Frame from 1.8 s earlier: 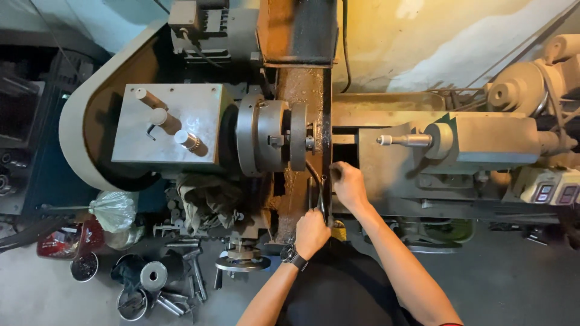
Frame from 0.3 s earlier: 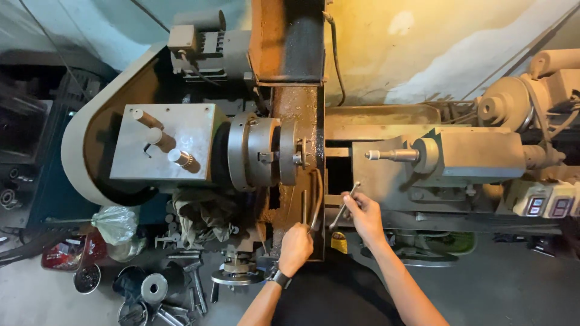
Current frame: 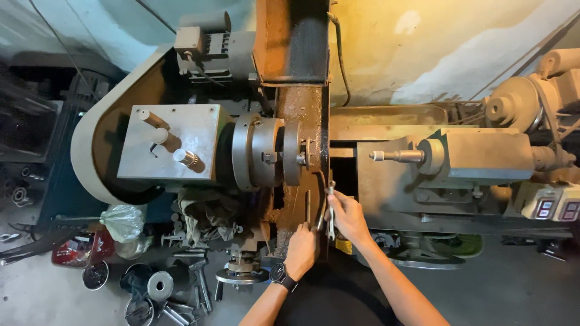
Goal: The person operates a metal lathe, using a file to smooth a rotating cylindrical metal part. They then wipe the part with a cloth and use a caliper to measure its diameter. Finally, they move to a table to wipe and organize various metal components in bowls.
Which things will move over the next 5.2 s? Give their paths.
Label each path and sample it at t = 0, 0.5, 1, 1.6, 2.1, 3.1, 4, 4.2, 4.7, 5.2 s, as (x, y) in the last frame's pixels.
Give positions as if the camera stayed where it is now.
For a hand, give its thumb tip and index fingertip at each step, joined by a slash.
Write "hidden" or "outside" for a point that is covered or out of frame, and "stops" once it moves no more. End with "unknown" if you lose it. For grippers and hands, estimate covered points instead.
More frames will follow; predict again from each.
steel connecting rod: (332, 212) (318, 181) (315, 177) (312, 177) (321, 174) (318, 171) (307, 164) (309, 166) (285, 244) (196, 291)
steel crank pin: (189, 160) (189, 160) (189, 160) (189, 160) (189, 160) (189, 160) (189, 160) (189, 160) (189, 160) (184, 184)
needle roller bearing cage: (188, 158) (188, 158) (188, 158) (188, 158) (188, 158) (188, 158) (188, 158) (188, 158) (188, 158) (233, 192)
slim metal wrench: (321, 217) (300, 220) stops
left hand: (313, 239)/(312, 235) (302, 177)/(290, 157) (307, 161)/(304, 153) (305, 161)/(301, 153) (301, 162)/(297, 153) (305, 159)/(300, 151) (303, 156)/(298, 146) (301, 156)/(296, 146) (281, 262)/(279, 240) (210, 290)/(214, 282)
right hand: (331, 198)/(327, 194) (316, 191)/(316, 172) (318, 190)/(322, 165) (313, 193)/(318, 171) (320, 188)/(322, 159) (321, 172)/(318, 170) (311, 162)/(310, 157) (317, 169)/(318, 161) (296, 214)/(290, 203) (190, 183)/(177, 161)

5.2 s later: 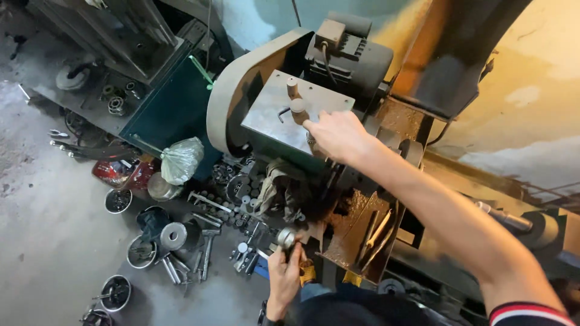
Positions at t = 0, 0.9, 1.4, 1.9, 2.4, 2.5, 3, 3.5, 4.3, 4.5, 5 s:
steel connecting rod: (286, 243) (385, 215) (389, 218) (384, 216) (403, 213) (407, 214) (408, 218) (407, 219) (401, 226) (405, 235) (407, 229)
steel crank pin: (314, 143) (401, 227) (402, 221) (397, 218) (418, 216) (427, 216) (422, 220) (422, 220) (414, 219) (417, 231) (418, 226)
needle roller bearing cage: (350, 167) (395, 222) (394, 218) (388, 214) hidden hidden hidden hidden hidden hidden hidden
left hand: (299, 245)/(302, 241) (377, 218)/(380, 202) (389, 220)/(389, 201) (385, 217)/(387, 206) (403, 220)/(403, 204) (404, 222)/(405, 205) (405, 226)/(404, 209) (404, 228)/(402, 211) (406, 238)/(407, 229) (406, 243)/(411, 247) (382, 250)/(383, 240)
right hand: (315, 145)/(308, 123) (398, 236)/(401, 218) (400, 232)/(405, 215) (393, 225)/(398, 210) (444, 200)/(423, 197) (443, 196)/(417, 200) (436, 199)/(410, 209) (437, 200)/(414, 210) (447, 206)/(423, 222) (431, 208)/(419, 219) (408, 208)/(403, 210)

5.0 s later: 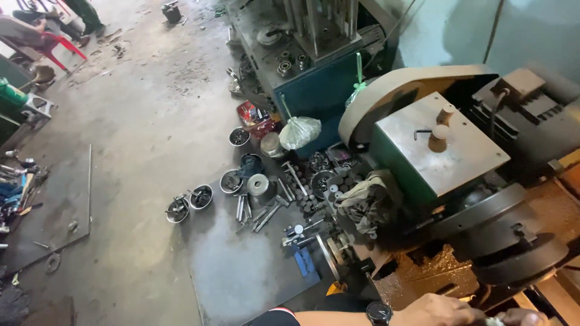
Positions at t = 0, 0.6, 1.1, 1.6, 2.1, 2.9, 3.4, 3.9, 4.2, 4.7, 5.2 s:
left hand: outside/(475, 320) outside (505, 318)/(520, 311) outside outside outside outside outside outside outside (547, 324)/(579, 291)
right hand: (534, 319)/(523, 316) (506, 325)/(509, 309) outside/(547, 319) outside outside outside outside outside outside outside outside

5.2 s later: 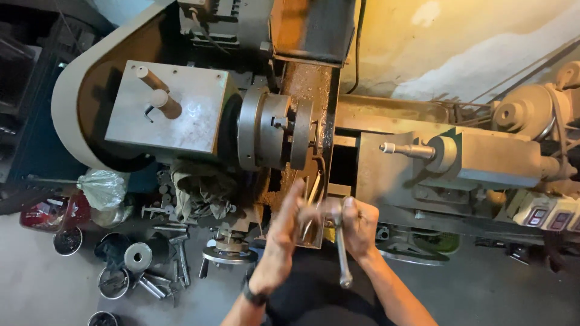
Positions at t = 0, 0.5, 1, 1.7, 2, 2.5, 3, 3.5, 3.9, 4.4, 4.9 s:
steel connecting rod: (342, 249) (326, 186) (339, 240) (340, 248) (336, 247) (334, 218) (340, 213) (333, 213) (333, 225) (323, 219) (313, 231)
left hand: (294, 231)/(304, 183) (302, 242)/(309, 183) (321, 226)/(312, 191) (319, 240)/(314, 196) (314, 235)/(311, 198) (315, 221)/(309, 181) (313, 225)/(313, 185) (324, 217)/(321, 196) (340, 229)/(342, 227) (326, 219)/(322, 221) (308, 227)/(323, 236)
right hand: (350, 201)/(347, 219) (341, 204)/(344, 221) (347, 202)/(348, 220) (345, 202)/(338, 221) (341, 202)/(336, 222) (347, 205)/(338, 221) (346, 203)/(340, 220) (346, 199)/(343, 220) (351, 193)/(322, 205) (319, 217)/(314, 200) (333, 228)/(315, 200)

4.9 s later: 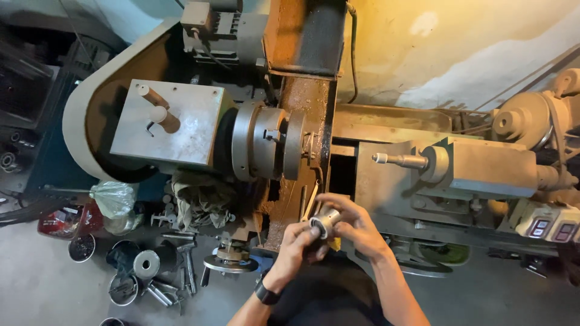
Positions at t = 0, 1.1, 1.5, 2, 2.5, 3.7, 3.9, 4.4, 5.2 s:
steel connecting rod: (316, 232) (291, 214) (290, 213) (295, 207) (299, 211) (303, 209) (312, 208) (318, 216) (324, 217)
steel crank pin: (329, 218) (331, 213) (330, 210) (326, 212) (318, 212) (316, 209) (324, 207) (330, 216) (335, 219)
needle roller bearing cage: (320, 225) (304, 208) (305, 206) (317, 211) (310, 211) (306, 207) hidden hidden hidden
left hand: (312, 228)/(327, 238) (302, 215)/(304, 203) (301, 215)/(304, 202) (291, 210)/(301, 194) (301, 215)/(304, 193) (303, 214)/(302, 195) (310, 211)/(307, 191) (319, 224)/(315, 215) (325, 227)/(320, 215)
right hand: (336, 230)/(319, 201) (324, 220)/(326, 201) (328, 218)/(328, 201) (326, 220)/(324, 203) (317, 223)/(320, 205) (316, 217)/(315, 203) (323, 215)/(320, 201) (338, 197)/(320, 207) (352, 196)/(332, 207)

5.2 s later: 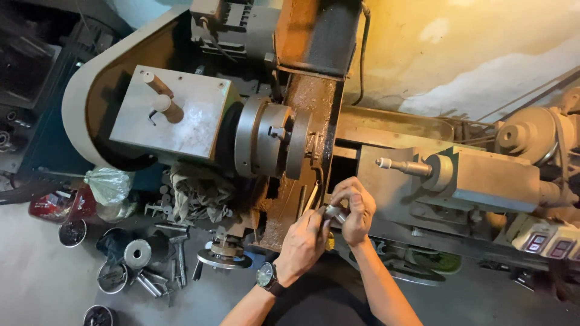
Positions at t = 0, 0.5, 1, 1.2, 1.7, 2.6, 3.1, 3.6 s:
steel connecting rod: (328, 215) (336, 214) (331, 215) (329, 208) (330, 213) (323, 208) (283, 218) (257, 225)
steel crank pin: (339, 216) (341, 214) (337, 212) (339, 211) (340, 215) (333, 202) (290, 213) (263, 221)
left hand: (328, 224)/(324, 213) (332, 229)/(329, 224) (334, 227)/(340, 231) (326, 217)/(326, 203) (332, 221)/(324, 217) (328, 215)/(324, 207) unknown
right hand: (357, 194)/(336, 204) (363, 193)/(348, 206) (348, 185)/(342, 200) (348, 184)/(338, 196) (363, 188)/(344, 199) (368, 170)/(362, 175) outside (529, 52)/(547, 36)

